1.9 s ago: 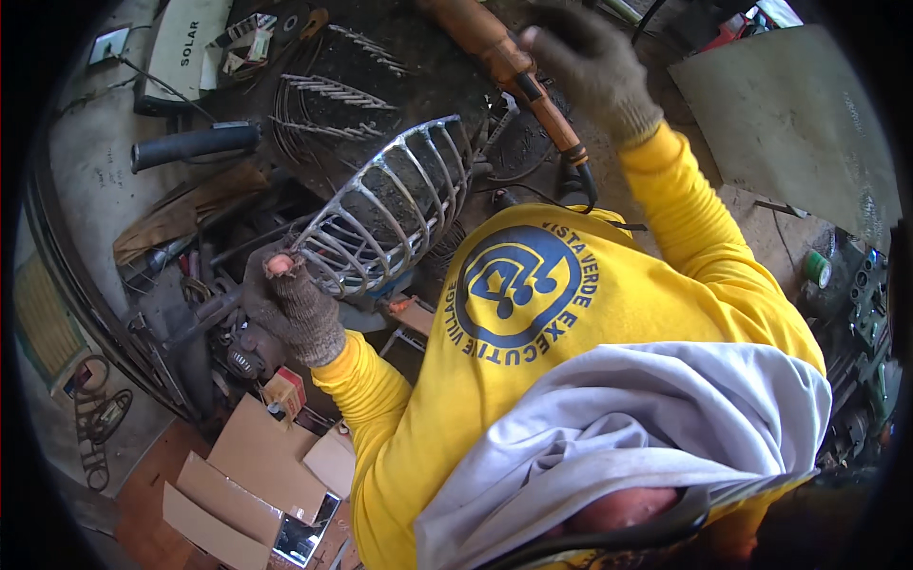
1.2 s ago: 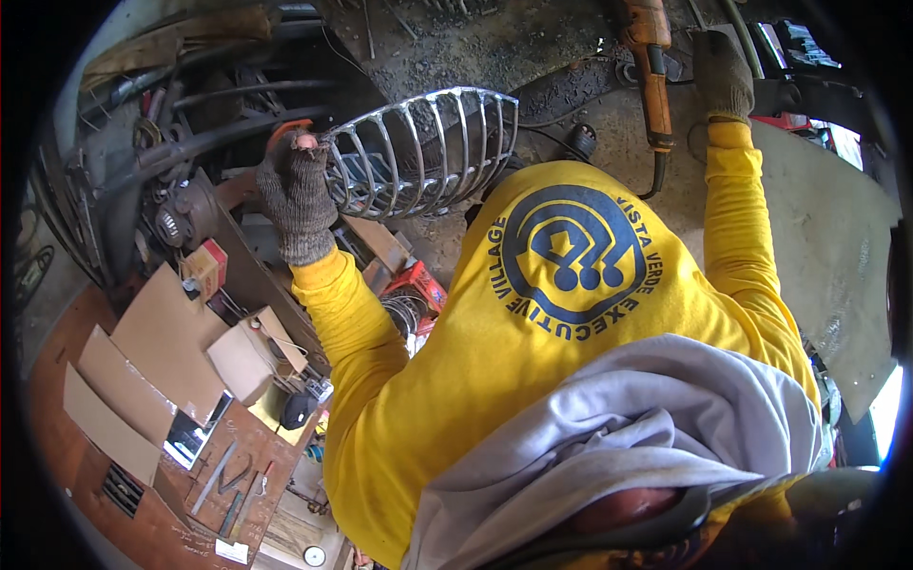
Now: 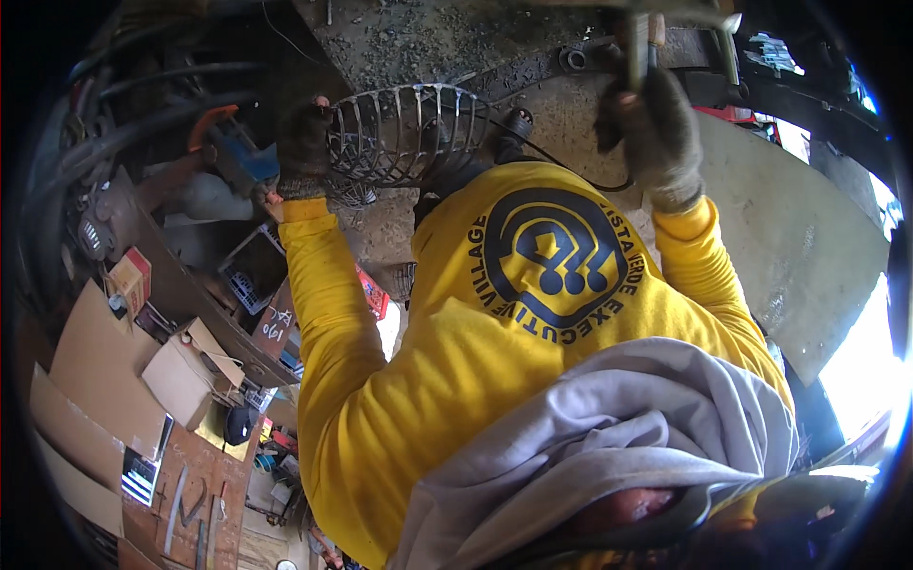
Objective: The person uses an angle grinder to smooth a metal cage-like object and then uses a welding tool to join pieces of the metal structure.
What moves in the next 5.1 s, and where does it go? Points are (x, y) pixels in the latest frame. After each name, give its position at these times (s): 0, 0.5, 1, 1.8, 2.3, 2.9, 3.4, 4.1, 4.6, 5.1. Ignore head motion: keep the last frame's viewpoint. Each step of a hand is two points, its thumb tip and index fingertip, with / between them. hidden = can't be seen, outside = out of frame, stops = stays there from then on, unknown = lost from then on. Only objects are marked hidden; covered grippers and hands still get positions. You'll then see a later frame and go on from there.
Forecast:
metal wire cage: (404, 135) (453, 118) (469, 115) (476, 118) (471, 116) (474, 119) stops
metal chipping hammer: (638, 36) (543, 85) (564, 82) (555, 83) (554, 88) (548, 95) (579, 104) (550, 93) (555, 99) (582, 103)
left hand: (322, 104)/(323, 105) (372, 86)/(371, 97) (386, 91)/(385, 71) stops
right hand: (623, 88)/(603, 65) (552, 123)/(552, 92) (568, 117)/(565, 81) (574, 119)/(572, 85) (565, 122)/(564, 88) (564, 122)/(561, 88) (573, 127)/(570, 81) (567, 130)/(568, 80) (568, 133)/(565, 88) (572, 130)/(573, 79)

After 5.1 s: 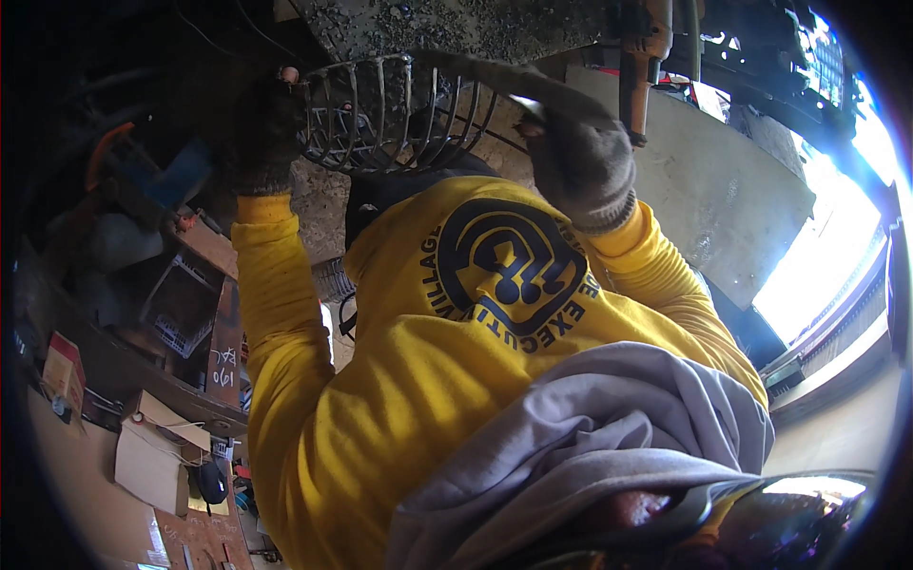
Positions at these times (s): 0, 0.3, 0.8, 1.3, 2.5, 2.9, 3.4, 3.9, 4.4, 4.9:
metal wire cage: (394, 115) (393, 116) (387, 116) (366, 135) (372, 138) (295, 128) (297, 132) (333, 143) (391, 84) (449, 82)
metal chipping hammer: (524, 100) (499, 98) (488, 93) (665, 40) hidden (656, 33) (656, 33) (656, 33) hidden hidden
welding electrode holder: hidden hidden hidden hidden hidden hidden hidden hidden (734, 178) (660, 133)
left hand: (294, 90)/(291, 67) (294, 88)/(290, 70) (288, 90)/(287, 66) (207, 106)/(212, 105) (180, 141)/(170, 148) (161, 167)/(145, 149) (172, 188)/(155, 152) (195, 171)/(178, 182) (283, 39)/(274, 51) (373, 23)/(352, 44)
right hand: (513, 129)/(520, 78) (510, 130)/(514, 81) (499, 124)/(498, 79) (647, 63)/(646, 41) (624, 8)/(625, 4) (709, 28)/(718, 35) (704, 43)/(706, 59) (742, 105)/(727, 92) (708, 194)/(711, 170) (616, 172)/(646, 154)

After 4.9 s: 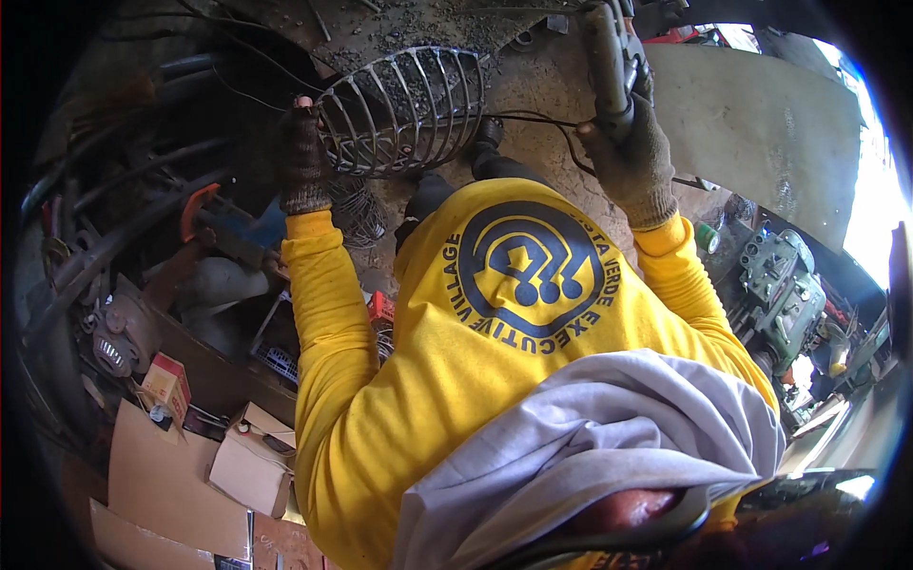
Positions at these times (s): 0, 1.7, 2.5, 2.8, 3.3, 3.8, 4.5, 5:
metal wire cage: (401, 113) (411, 120) (402, 127) (403, 126) (402, 127) stops
welding electrode holder: (609, 68) (625, 77) (588, 102) (585, 95) (578, 82) (601, 111) (582, 110) (590, 105)
left hand: (311, 100)/(316, 115) (320, 128)/(296, 118) (307, 112)/(300, 125) (309, 110)/(300, 124) (309, 110)/(302, 123) (311, 125)/(294, 117) (310, 113)/(302, 123) (320, 126)/(295, 122)
right hand: (579, 131)/(611, 99) (598, 128)/(610, 94) (566, 164)/(580, 128) unknown

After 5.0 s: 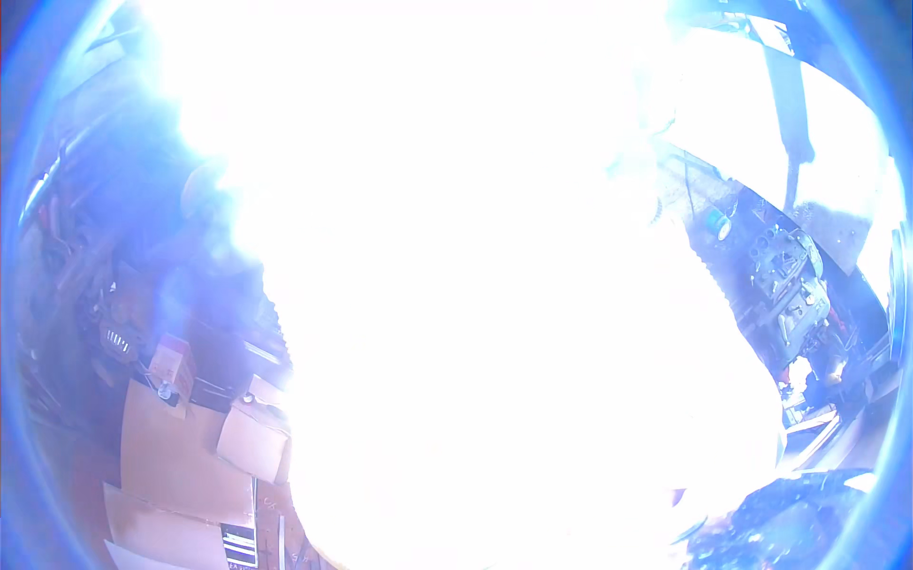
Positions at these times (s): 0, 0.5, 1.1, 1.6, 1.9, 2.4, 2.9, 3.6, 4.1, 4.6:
welding electrode holder: (602, 94) (613, 90) (591, 89) (589, 89) (585, 80) (595, 83) (577, 89) (573, 74) (586, 83) (547, 92)
left hand: (300, 119)/(273, 115) (283, 123)/(268, 111) (303, 126)/(286, 107) (297, 126)/(286, 112) (287, 129)/(265, 115) (293, 116)/(263, 116) (284, 115)/(282, 123) (287, 116)/(280, 123) (291, 122)/(280, 121) (294, 136)/(274, 110)
right hand: (570, 163)/(573, 118) (571, 154)/(584, 105) (564, 153)/(583, 111) (565, 152)/(581, 103) (565, 151)/(579, 92) (567, 150)/(582, 105) (559, 154)/(571, 113) (563, 149)/(562, 111) (555, 140)/(575, 116) (533, 151)/(555, 113)

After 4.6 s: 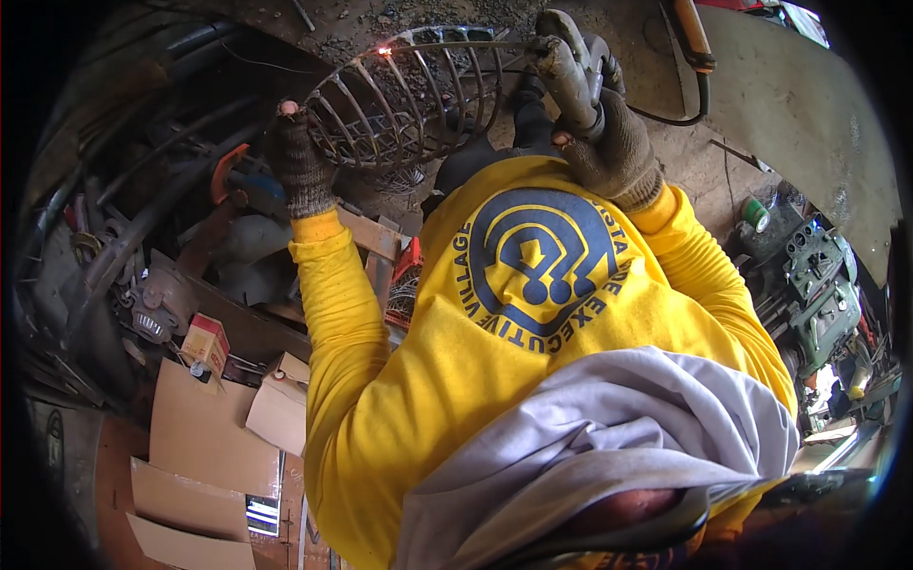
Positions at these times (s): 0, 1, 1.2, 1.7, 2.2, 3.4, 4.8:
metal wire cage: (404, 97) (406, 104) (407, 106) (407, 90) (384, 83) (384, 104) outside
welding electrode holder: (568, 74) (558, 68) (558, 66) (674, 45) hidden hidden hidden
left hand: (317, 124)/(294, 100) (302, 114)/(286, 100) (302, 114)/(288, 101) (304, 114)/(295, 108) (298, 112)/(290, 95) (244, 136)/(264, 140) (667, 32)/outside
right hand: (555, 135)/(578, 96) (559, 136)/(568, 107) (554, 135)/(569, 85) (612, 97)/(653, 45) unknown

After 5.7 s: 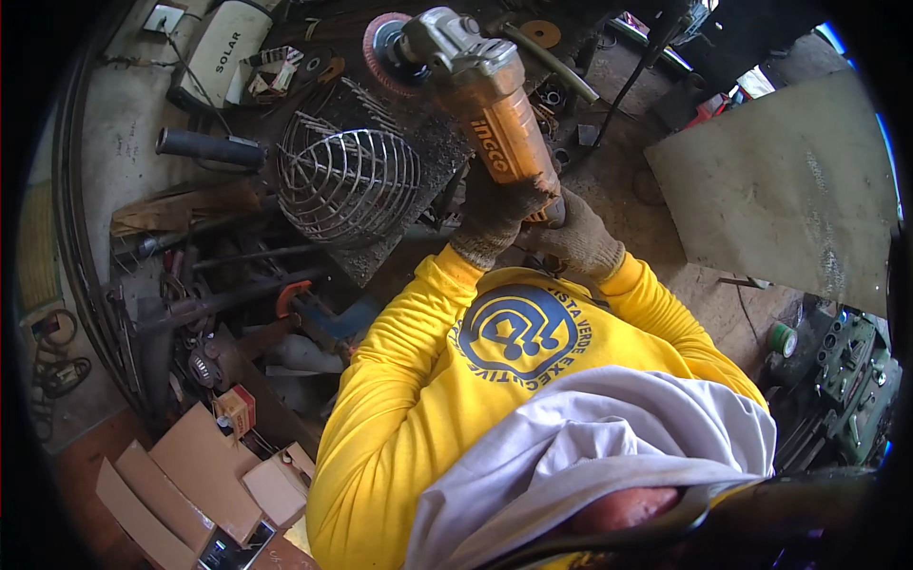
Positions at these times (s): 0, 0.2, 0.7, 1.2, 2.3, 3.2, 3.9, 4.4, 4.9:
metal wire cage: (349, 185) (349, 185) (349, 185) (359, 182) (378, 211) (389, 222) (404, 225) (405, 224) (392, 226)
orange angle grinder: (492, 114) (492, 115) (531, 120) (551, 147) (495, 236) (501, 240) (510, 236) (507, 240) (508, 230)
left hand: (546, 184)/(518, 147) (552, 191)/(537, 149) (589, 202)/(559, 145) (318, 138)/(286, 134) (358, 167)/(349, 175) (374, 183)/(362, 195) (399, 186)/(382, 192) (396, 186)/(377, 197) (382, 185)/(369, 197)
right hand: (524, 240)/(523, 195) (523, 239)/(529, 195) (535, 189)/(535, 111) (542, 185)/(544, 145) (492, 290)/(505, 231) (511, 299)/(521, 237) (535, 278)/(538, 217) (529, 284)/(532, 224) (524, 280)/(527, 219)

